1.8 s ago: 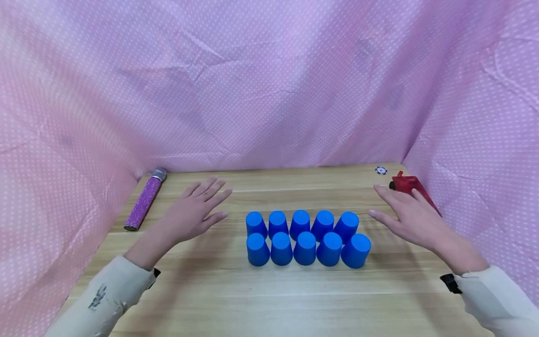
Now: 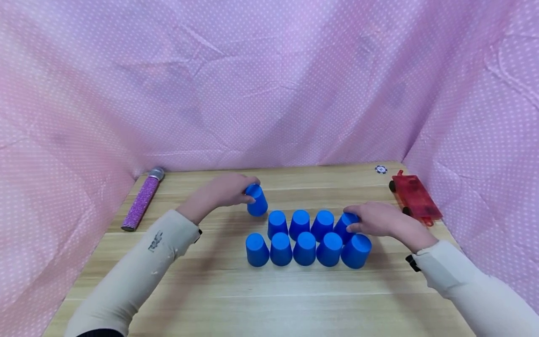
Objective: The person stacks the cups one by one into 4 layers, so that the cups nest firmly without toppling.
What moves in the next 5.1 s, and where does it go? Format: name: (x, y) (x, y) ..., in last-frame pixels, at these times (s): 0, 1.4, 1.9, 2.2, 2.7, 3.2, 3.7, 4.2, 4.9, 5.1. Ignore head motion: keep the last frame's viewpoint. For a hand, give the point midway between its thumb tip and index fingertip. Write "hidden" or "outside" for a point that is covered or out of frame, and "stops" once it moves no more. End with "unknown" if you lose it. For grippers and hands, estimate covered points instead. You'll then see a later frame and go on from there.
blue plastic cup: (256, 200) (298, 194) stops
blue plastic cup: (345, 226) (346, 226) (346, 226) (346, 226) (345, 226) (345, 226) (345, 225) (345, 226) (337, 200) (328, 197)
left hand: (255, 195) (301, 187) (301, 188) (300, 186) (279, 196) (279, 222) (280, 224) stops
right hand: (346, 223) (345, 224) (344, 224) (345, 223) (345, 223) (345, 224) (345, 224) (345, 224) (337, 192) (328, 188)

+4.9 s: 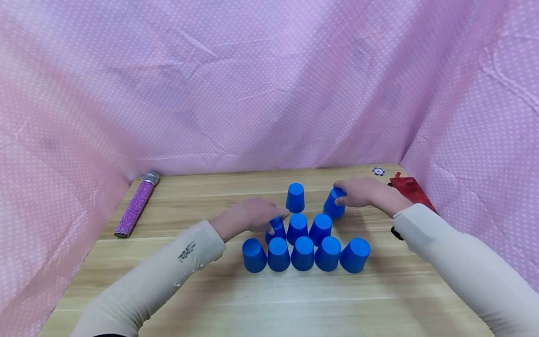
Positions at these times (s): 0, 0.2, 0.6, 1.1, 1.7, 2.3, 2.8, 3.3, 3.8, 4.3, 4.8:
blue plastic cup: (334, 203) (325, 200) (320, 199) (316, 198) stops
blue plastic cup: (275, 228) (276, 229) (275, 229) (276, 229) (276, 229) (275, 229) (276, 229) (276, 229) (276, 228) (276, 229) (269, 212)
left hand: (278, 229) (277, 231) (278, 230) (277, 231) (278, 230) (279, 229) (279, 228) (279, 228) (279, 229) (279, 228) (272, 208)
right hand: (334, 195) (326, 190) (319, 191) (315, 191) (313, 192) (312, 191) (324, 182) (323, 218) (318, 225) stops

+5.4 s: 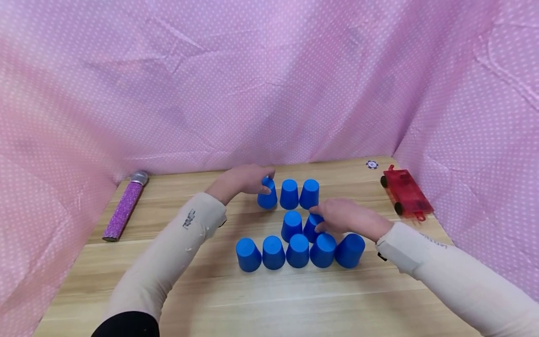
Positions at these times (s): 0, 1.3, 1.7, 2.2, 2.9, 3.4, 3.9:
left hand: (270, 187) (272, 189) (272, 190) (272, 188) (293, 218) (298, 225) (300, 226)

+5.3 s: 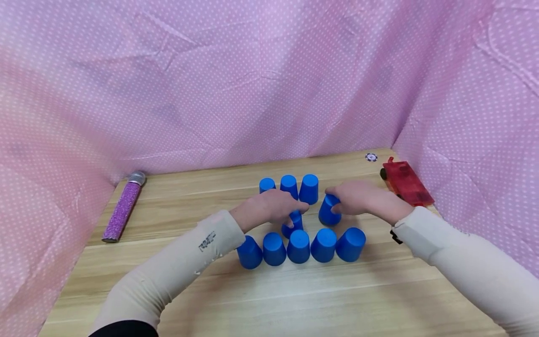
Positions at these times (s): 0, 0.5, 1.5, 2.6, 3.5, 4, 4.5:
blue plastic cup: (329, 210) (332, 197) (330, 192) stops
right hand: (327, 202) (331, 189) (329, 183) (328, 182) (347, 183) (353, 239) (353, 246)

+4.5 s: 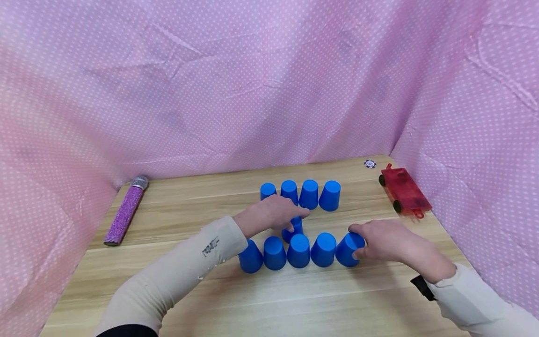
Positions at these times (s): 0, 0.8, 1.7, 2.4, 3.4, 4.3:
blue plastic cup: (293, 227) (293, 226) (281, 201) (275, 179) stops
left hand: (301, 224) (299, 227) (284, 194) (278, 172) stops

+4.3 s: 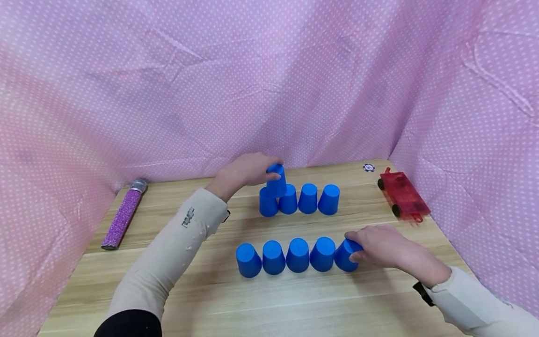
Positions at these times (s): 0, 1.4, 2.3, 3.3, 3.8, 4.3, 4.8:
blue plastic cup: (348, 255) (348, 255) (348, 255) (348, 254) (348, 255) (354, 228) (343, 199)
left hand: (278, 172) (255, 234) (247, 257) (246, 263) stops
right hand: (349, 254) (349, 254) (350, 253) (349, 253) (349, 253) (355, 226) (346, 196)

